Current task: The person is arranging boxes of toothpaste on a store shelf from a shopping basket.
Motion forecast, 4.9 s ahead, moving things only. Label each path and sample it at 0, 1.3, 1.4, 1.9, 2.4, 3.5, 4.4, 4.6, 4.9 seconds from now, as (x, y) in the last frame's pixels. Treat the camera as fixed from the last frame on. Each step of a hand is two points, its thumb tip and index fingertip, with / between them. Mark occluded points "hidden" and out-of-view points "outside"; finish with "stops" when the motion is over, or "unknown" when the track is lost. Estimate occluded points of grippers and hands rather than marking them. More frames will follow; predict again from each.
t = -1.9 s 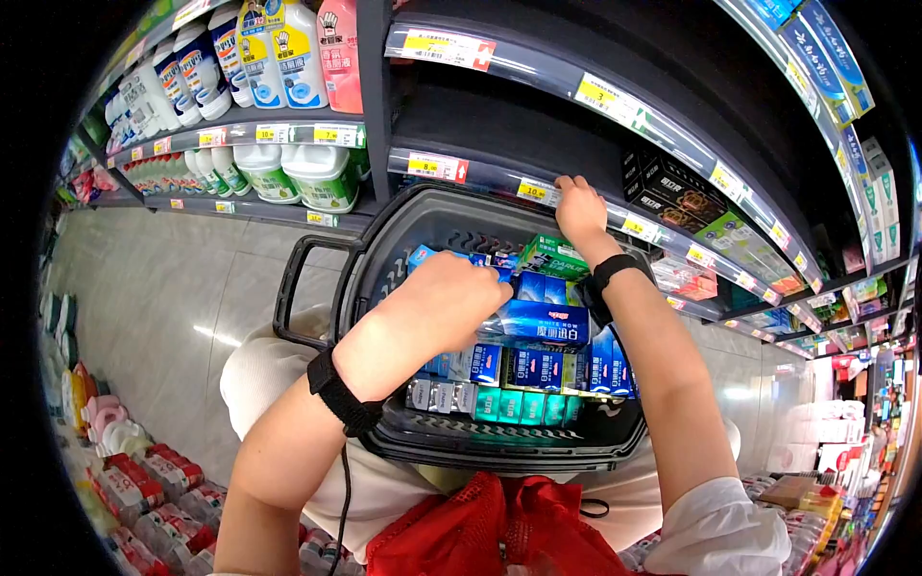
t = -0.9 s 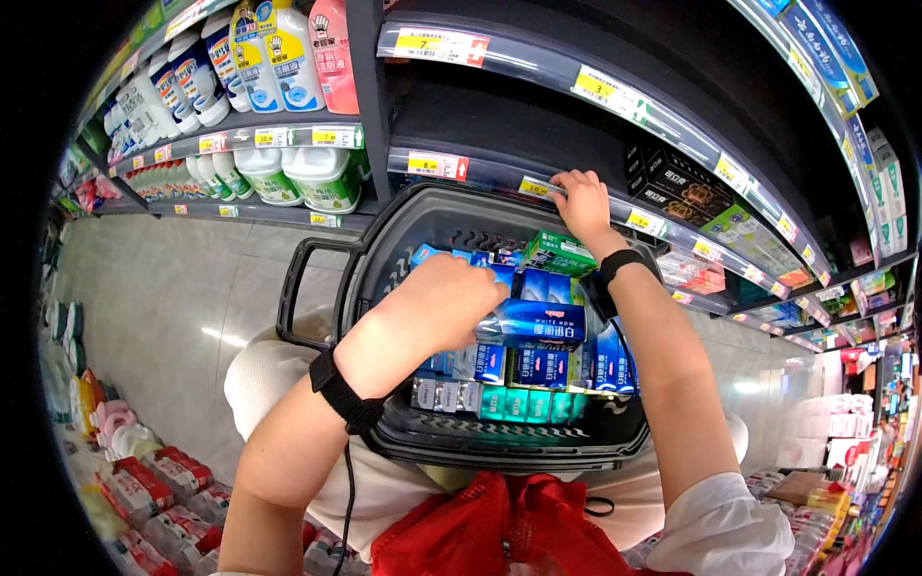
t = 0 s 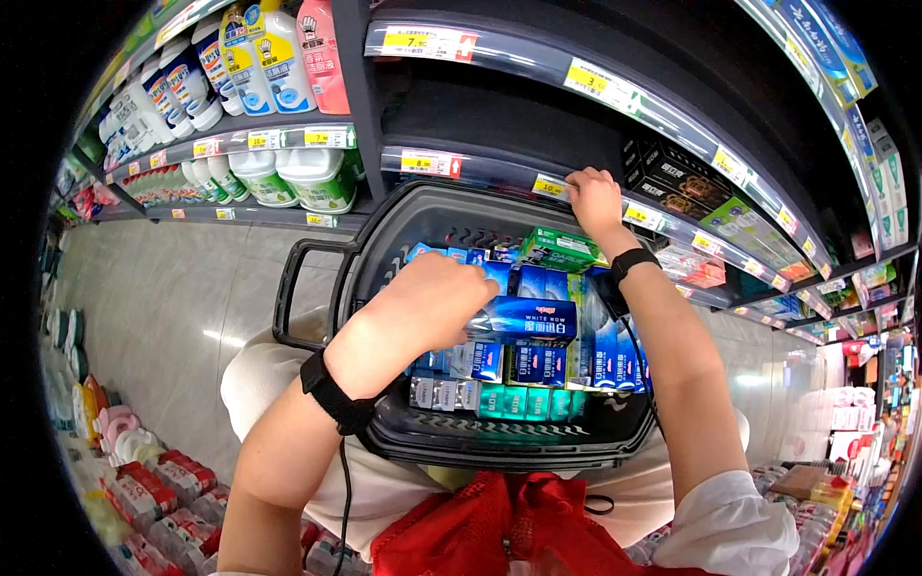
blue White Now toothpaste box: (497, 317) (622, 247) (622, 248) (611, 247) (603, 253) (577, 156) (585, 164) stops
blue White Now toothpaste box: (605, 348) (605, 348) (605, 348) (605, 348) (605, 348) (605, 348) (605, 348) (606, 332) (612, 320)
left hand: (454, 325)/(478, 291) (554, 237)/(541, 232) (552, 237)/(542, 234) (551, 239)/(540, 227) (536, 237)/(521, 228) (540, 150)/(539, 124) (596, 335)/(627, 325) (594, 332)/(630, 324) (603, 318)/(630, 293)
right hand: (571, 187)/(570, 180) (709, 253)/(676, 251) (714, 251)/(680, 251) (718, 235)/(672, 228) (713, 244)/(655, 257) (710, 232)/(693, 219) (745, 231)/(713, 220) (743, 234)/(710, 222) (745, 238)/(713, 236)

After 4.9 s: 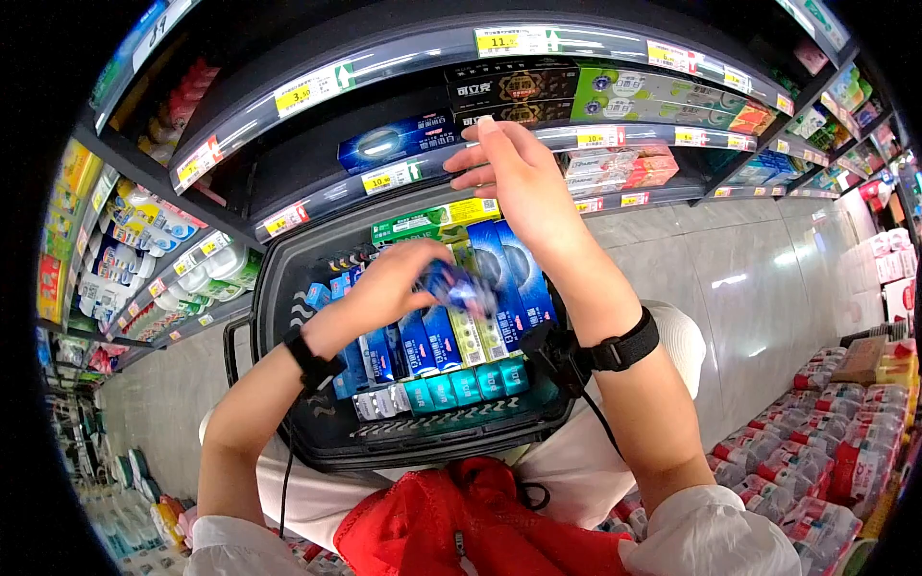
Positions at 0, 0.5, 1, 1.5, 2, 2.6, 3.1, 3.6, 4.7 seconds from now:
blue White Now toothpaste box: (455, 287) (378, 310) (358, 264) (353, 308) (344, 311) (358, 312) (364, 318) (365, 313) (377, 312)
left hand: (438, 291)/(449, 253) (367, 309)/(362, 283) (271, 270)/(298, 278) (216, 300)/(283, 302) (211, 314)/(281, 300) (232, 306)/(294, 305) (243, 303)/(297, 309) (243, 300)/(301, 305) unknown
right hand: (487, 115)/(468, 140) (366, 266)/(386, 252) (400, 185)/(390, 232) (395, 244)/(375, 250) (420, 199)/(356, 261) (383, 222)/(347, 265) (387, 243)/(364, 274) (389, 234)/(366, 265) (391, 234)/(373, 265)

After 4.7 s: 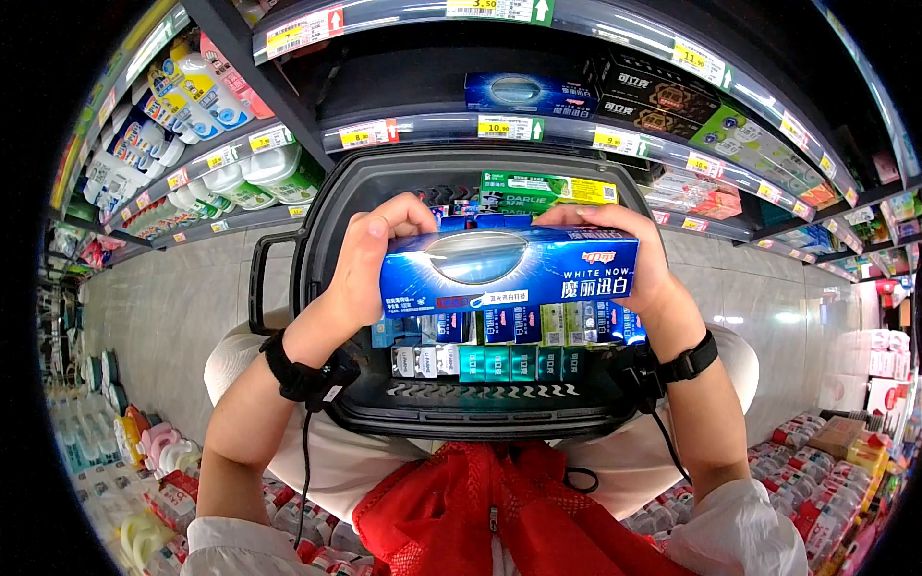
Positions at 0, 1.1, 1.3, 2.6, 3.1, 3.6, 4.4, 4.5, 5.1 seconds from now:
blue White Now toothpaste box: (509, 271) (510, 270) (511, 270) (510, 269) (507, 265) (502, 251) (514, 254) (515, 228) (500, 52)
right hand: (589, 199)/(535, 221) (589, 199)/(536, 218) (590, 200)/(537, 219) (591, 200)/(538, 218) (587, 193)/(543, 234) (580, 232)/(559, 192) (574, 200)/(554, 200) (583, 187)/(558, 189) (638, 165)/(600, 165)

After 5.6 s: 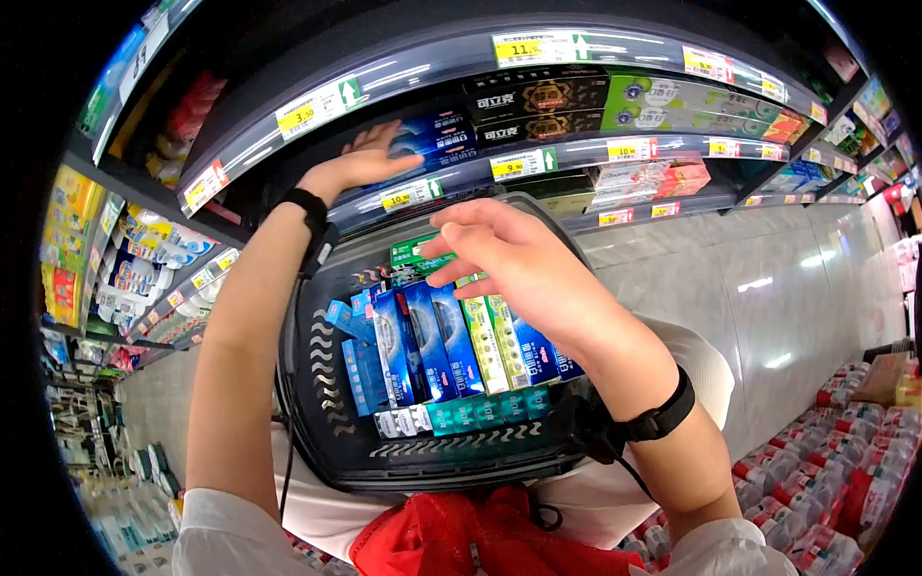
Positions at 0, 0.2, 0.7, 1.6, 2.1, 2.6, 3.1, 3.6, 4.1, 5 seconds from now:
blue White Now toothpaste box: (422, 158) (421, 155) (419, 149) (425, 118) (423, 119) (411, 119) stops
blue White Now toothpaste box: (413, 131) (415, 131) (412, 126) (422, 103) (421, 103) (406, 98) stops
blue White Now toothpaste box: (530, 346) (530, 346) (530, 346) (530, 346) (530, 346) (530, 346) (509, 325) (406, 319) (375, 287) (358, 364)
left hand: (414, 159)/(393, 118) (429, 162)/(402, 114) (426, 150)/(422, 109) (426, 123)/(416, 96) (424, 123)/(415, 94) (475, 226)/(490, 197) (492, 328)/(521, 309) (386, 311)/(394, 296) (275, 275)/(333, 290) (238, 333)/(319, 332)
right hand: (446, 222)/(433, 222) (439, 233)/(429, 234) (431, 228)/(427, 232) (439, 206)/(432, 214) (446, 201)/(437, 210) (541, 121)/(507, 128) (519, 142)/(487, 149) (419, 250)/(441, 226) (420, 234)/(424, 238) (409, 330)/(380, 307)

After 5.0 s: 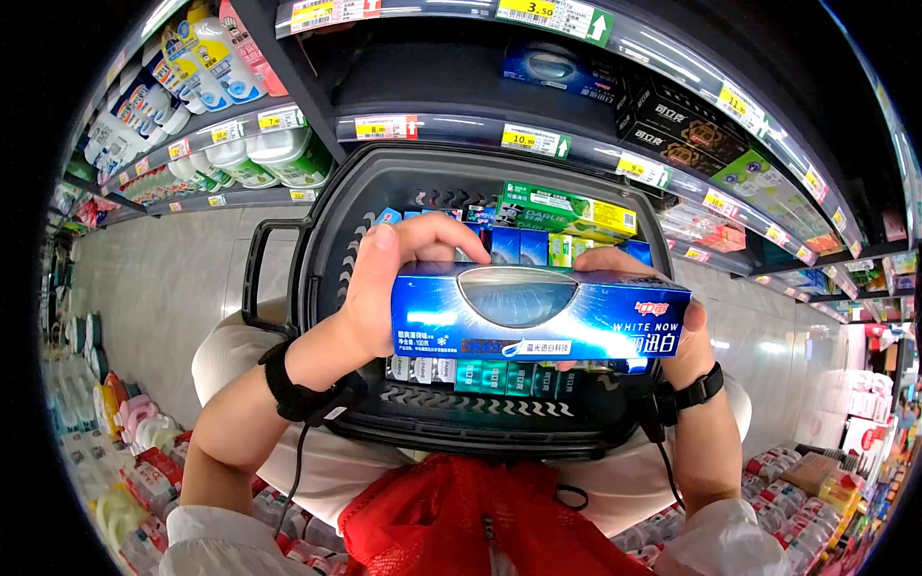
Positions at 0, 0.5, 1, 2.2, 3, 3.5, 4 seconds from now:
blue White Now toothpaste box: (539, 314) (561, 316) (552, 315) stops
right hand: (714, 316)/(562, 255) (745, 322)/(565, 267) unknown

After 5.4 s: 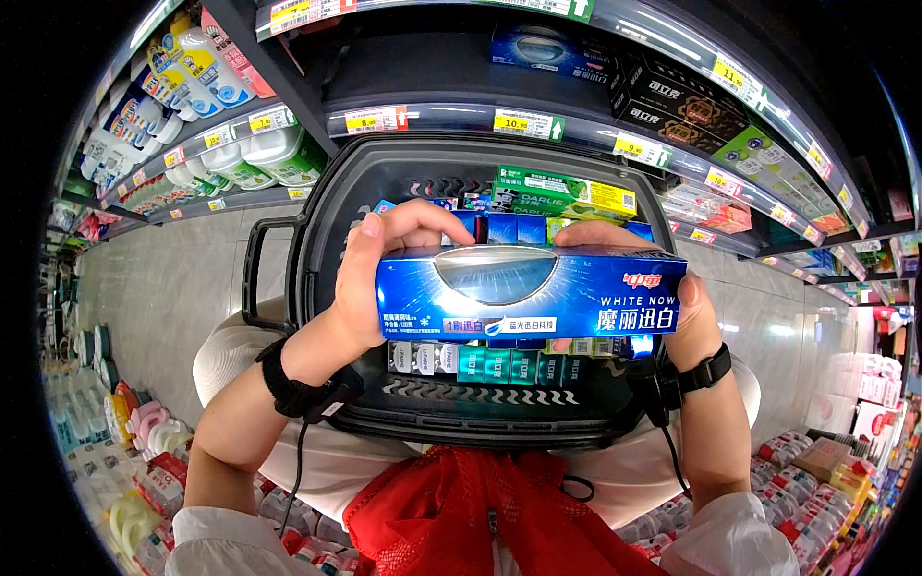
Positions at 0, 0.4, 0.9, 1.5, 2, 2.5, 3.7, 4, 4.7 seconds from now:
blue White Now toothpaste box: (530, 295) (530, 295) (529, 283) (528, 224) (530, 228) (534, 214) (568, 78) (566, 89) (563, 69)
left hand: (368, 195)/(465, 235) (369, 196)/(463, 237) (382, 184)/(466, 229) (425, 203)/(452, 267) (432, 210)/(444, 255) (418, 180)/(463, 225) (544, 80)/(564, 55) (571, 102)/(587, 82) (572, 94)/(581, 70)

